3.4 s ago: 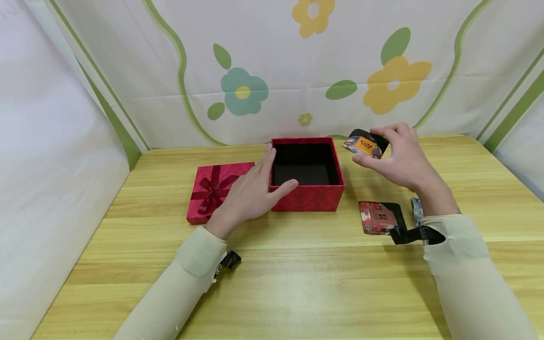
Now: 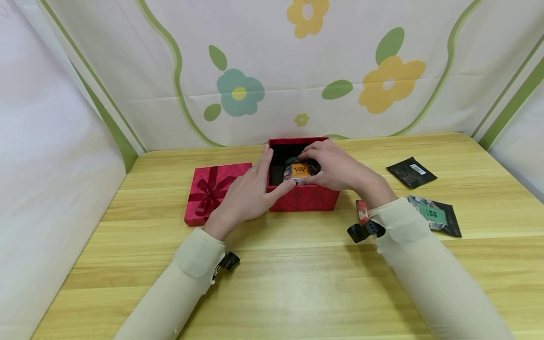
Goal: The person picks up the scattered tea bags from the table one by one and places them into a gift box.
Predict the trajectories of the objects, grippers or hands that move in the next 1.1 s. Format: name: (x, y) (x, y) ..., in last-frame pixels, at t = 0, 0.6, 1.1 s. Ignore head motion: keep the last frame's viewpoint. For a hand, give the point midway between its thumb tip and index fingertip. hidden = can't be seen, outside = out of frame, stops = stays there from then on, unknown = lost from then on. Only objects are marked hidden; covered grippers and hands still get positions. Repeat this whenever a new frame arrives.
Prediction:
right hand: (302, 171) (301, 172) (309, 158)

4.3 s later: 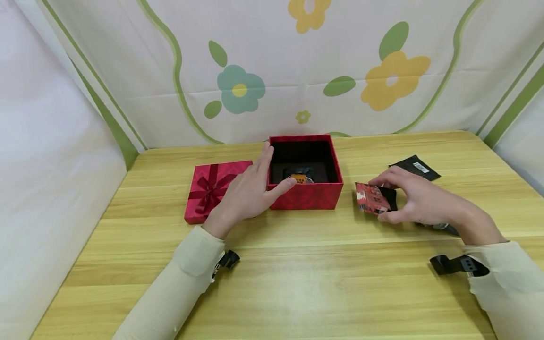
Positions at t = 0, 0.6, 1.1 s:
red and black tea bag: (376, 199) (378, 182) (372, 174)
right hand: (375, 202) (379, 185) (371, 177)

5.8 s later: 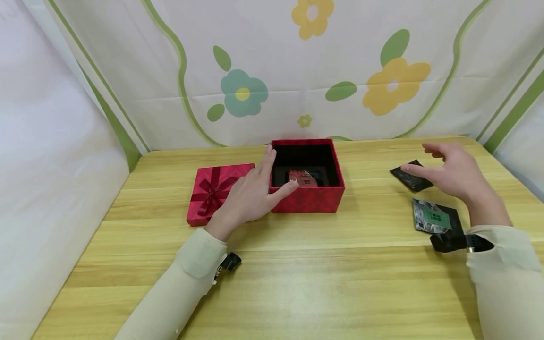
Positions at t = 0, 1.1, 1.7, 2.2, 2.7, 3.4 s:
black tea bag with white barcode: (413, 177) (413, 173) (409, 176) (406, 171) (400, 162) (386, 157)
right hand: (418, 153) (414, 171) (410, 174) (406, 170) (398, 161) (383, 157)

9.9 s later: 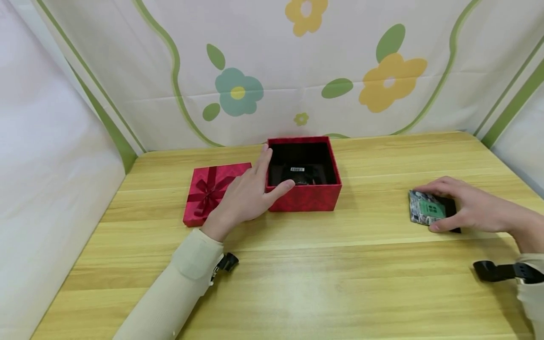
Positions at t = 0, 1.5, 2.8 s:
green and black tea bag: (434, 210) (413, 174) (405, 170)
right hand: (425, 208) (408, 171) (399, 170)

